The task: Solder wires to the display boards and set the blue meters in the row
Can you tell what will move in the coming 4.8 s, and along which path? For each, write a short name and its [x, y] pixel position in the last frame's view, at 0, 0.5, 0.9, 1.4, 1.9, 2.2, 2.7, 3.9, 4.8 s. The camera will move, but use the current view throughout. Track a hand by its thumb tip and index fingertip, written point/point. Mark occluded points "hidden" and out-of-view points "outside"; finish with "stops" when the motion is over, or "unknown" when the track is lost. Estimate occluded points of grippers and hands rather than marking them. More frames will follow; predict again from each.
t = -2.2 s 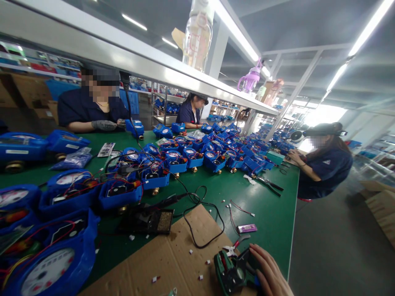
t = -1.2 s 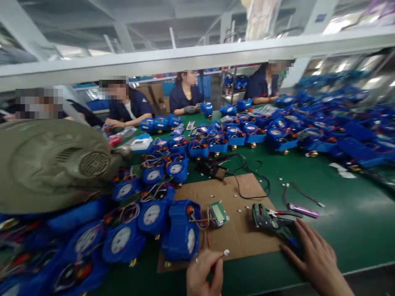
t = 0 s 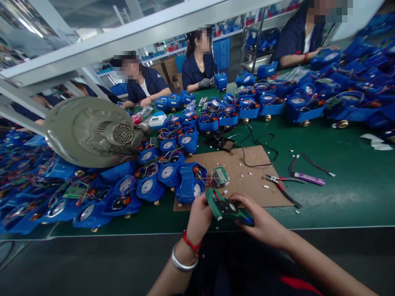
green and black wire stripper: [227, 208] [233, 203] [253, 193] [240, 207] [239, 211] [239, 211] [239, 211] [260, 182] [256, 180]
black soldering iron: [227, 132] [227, 132] [227, 132] [227, 132] [227, 132] [227, 132] [227, 132] [227, 132] [240, 129]
thin red and black wire lead: [208, 192] [217, 197] [211, 198] [215, 198] [216, 203] [215, 202] [215, 199] [214, 191] [215, 192]
left hand: [222, 199]/[225, 201] [226, 202]/[229, 205] [212, 202]/[214, 206] [215, 198]/[219, 201] [216, 200]/[218, 208] [215, 199]/[217, 206] [216, 197]/[217, 204] [217, 200]/[218, 197] [216, 200]/[217, 196]
right hand: [239, 221]/[230, 201] [234, 217]/[232, 210] [245, 214]/[238, 203] [249, 230]/[228, 217] [249, 233]/[229, 224] [247, 233]/[229, 225] [242, 231]/[233, 228] [261, 190]/[264, 177] [233, 127]/[232, 128]

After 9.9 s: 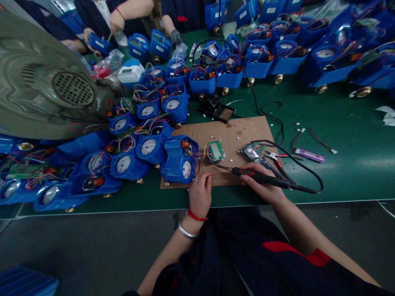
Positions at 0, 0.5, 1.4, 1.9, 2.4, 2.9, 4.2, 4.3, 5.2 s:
black soldering iron: [260, 177] [260, 176] [261, 177] [260, 178] [259, 178] [266, 175] [259, 181] [259, 181] [270, 174]
left hand: [210, 178]/[211, 176] [212, 179]/[214, 178] [212, 179]/[213, 180] [211, 179]/[213, 181] [211, 178]/[212, 181] [211, 179]/[212, 180] [210, 179]/[212, 182] [210, 179]/[212, 182] [213, 186]/[217, 182]
right hand: [242, 177]/[241, 171] [242, 177]/[241, 171] [242, 177]/[241, 171] [241, 179]/[241, 175] [241, 180]/[240, 176] [248, 174]/[247, 171] [241, 181]/[240, 177] [241, 182]/[240, 177] [256, 172]/[254, 168]

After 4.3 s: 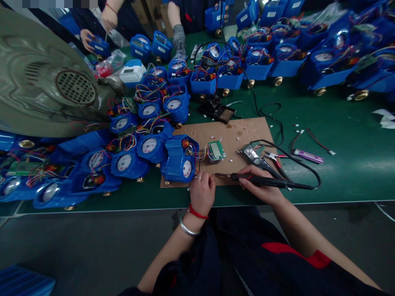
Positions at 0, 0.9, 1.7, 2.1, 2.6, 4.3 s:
black soldering iron: [259, 180] [270, 174] [273, 172] [276, 166] [231, 152] [268, 167]
thin red and black wire lead: [211, 173] [212, 180] [213, 180] [211, 175] [210, 165] [208, 159]
left hand: [210, 179]/[212, 181] [213, 185]/[217, 181] [210, 185]/[217, 183] [212, 181]/[212, 180] [212, 168]/[211, 167] [211, 165]/[212, 166]
right hand: [241, 181]/[239, 176] [255, 172]/[253, 167] [260, 170]/[257, 166] [262, 164]/[258, 156] [224, 155]/[222, 137] [253, 165]/[253, 143]

